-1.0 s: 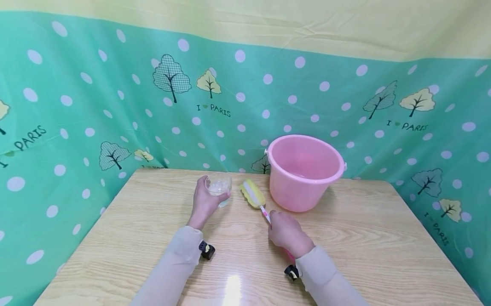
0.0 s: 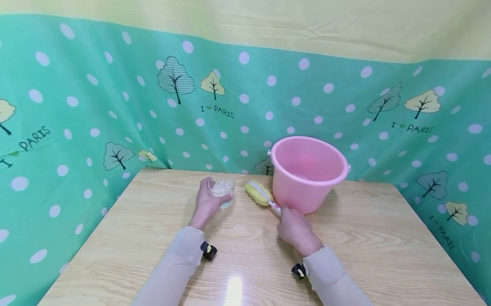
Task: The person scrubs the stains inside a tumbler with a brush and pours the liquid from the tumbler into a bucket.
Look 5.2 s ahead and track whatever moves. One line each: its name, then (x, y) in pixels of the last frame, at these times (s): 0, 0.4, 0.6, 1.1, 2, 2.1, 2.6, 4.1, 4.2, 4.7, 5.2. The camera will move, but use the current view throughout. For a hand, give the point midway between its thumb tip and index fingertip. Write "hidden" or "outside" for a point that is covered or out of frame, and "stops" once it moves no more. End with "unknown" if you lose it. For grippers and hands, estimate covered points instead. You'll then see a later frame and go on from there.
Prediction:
yellow sponge brush with pink handle: (277, 210) (278, 209) (278, 209) (278, 205) (275, 202) (274, 202) (273, 202) (268, 194) (268, 194) (266, 188) (264, 183)
left hand: (217, 187) (218, 187) (218, 187) (218, 187) (220, 189) (222, 189) (224, 190) stops
right hand: (280, 221) (282, 219) (281, 219) (279, 213) (274, 210) (274, 210) (273, 210) (270, 201) (271, 200) (272, 193) (268, 187)

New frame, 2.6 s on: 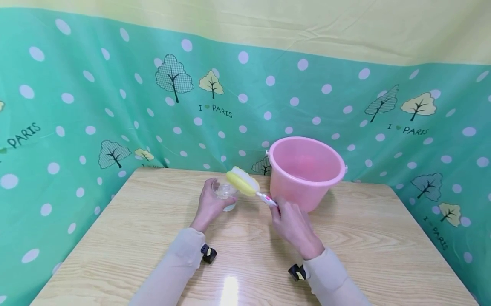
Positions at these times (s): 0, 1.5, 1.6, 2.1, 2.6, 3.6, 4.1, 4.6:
yellow sponge brush with pink handle: (271, 202) (266, 194) (266, 194) (264, 188) (262, 183) (253, 172) (249, 168) (248, 169)
right hand: (270, 210) (268, 201) (269, 200) (270, 193) (266, 187) (254, 172) (252, 169) (249, 171)

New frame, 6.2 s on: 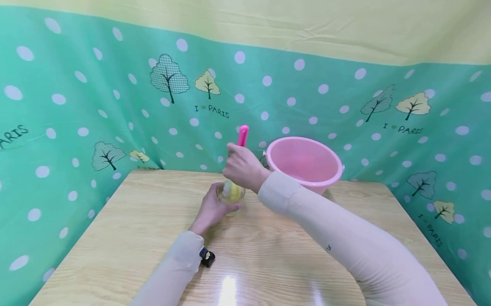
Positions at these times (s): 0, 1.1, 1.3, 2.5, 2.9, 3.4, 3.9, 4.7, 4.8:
right hand: (235, 168) (228, 172) (228, 171) (227, 176) (230, 173) (232, 178) (225, 178) (232, 179) (232, 180)

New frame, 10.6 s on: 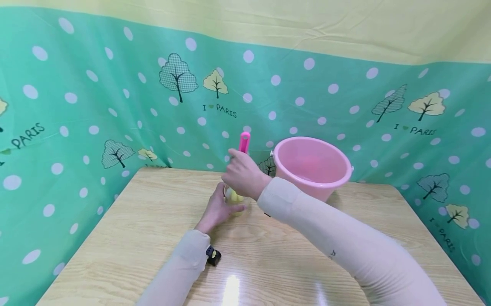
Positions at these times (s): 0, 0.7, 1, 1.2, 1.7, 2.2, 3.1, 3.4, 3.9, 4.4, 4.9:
right hand: (234, 180) (235, 177) (239, 177) (240, 178) (236, 181) (230, 176) (244, 175) (239, 178) (229, 178) (234, 173) (242, 174)

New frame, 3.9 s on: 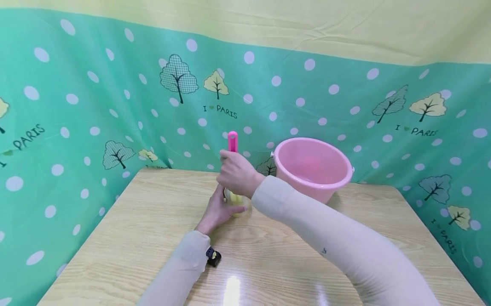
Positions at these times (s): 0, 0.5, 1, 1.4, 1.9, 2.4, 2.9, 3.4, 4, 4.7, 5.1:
yellow sponge brush with pink handle: (234, 170) (240, 167) (248, 168) (251, 170) (256, 174) (260, 180) (262, 185) (264, 189) (266, 193) stops
right hand: (229, 179) (234, 174) (243, 175) (248, 177) (256, 179) (262, 183) (267, 188) (268, 191) (270, 197) stops

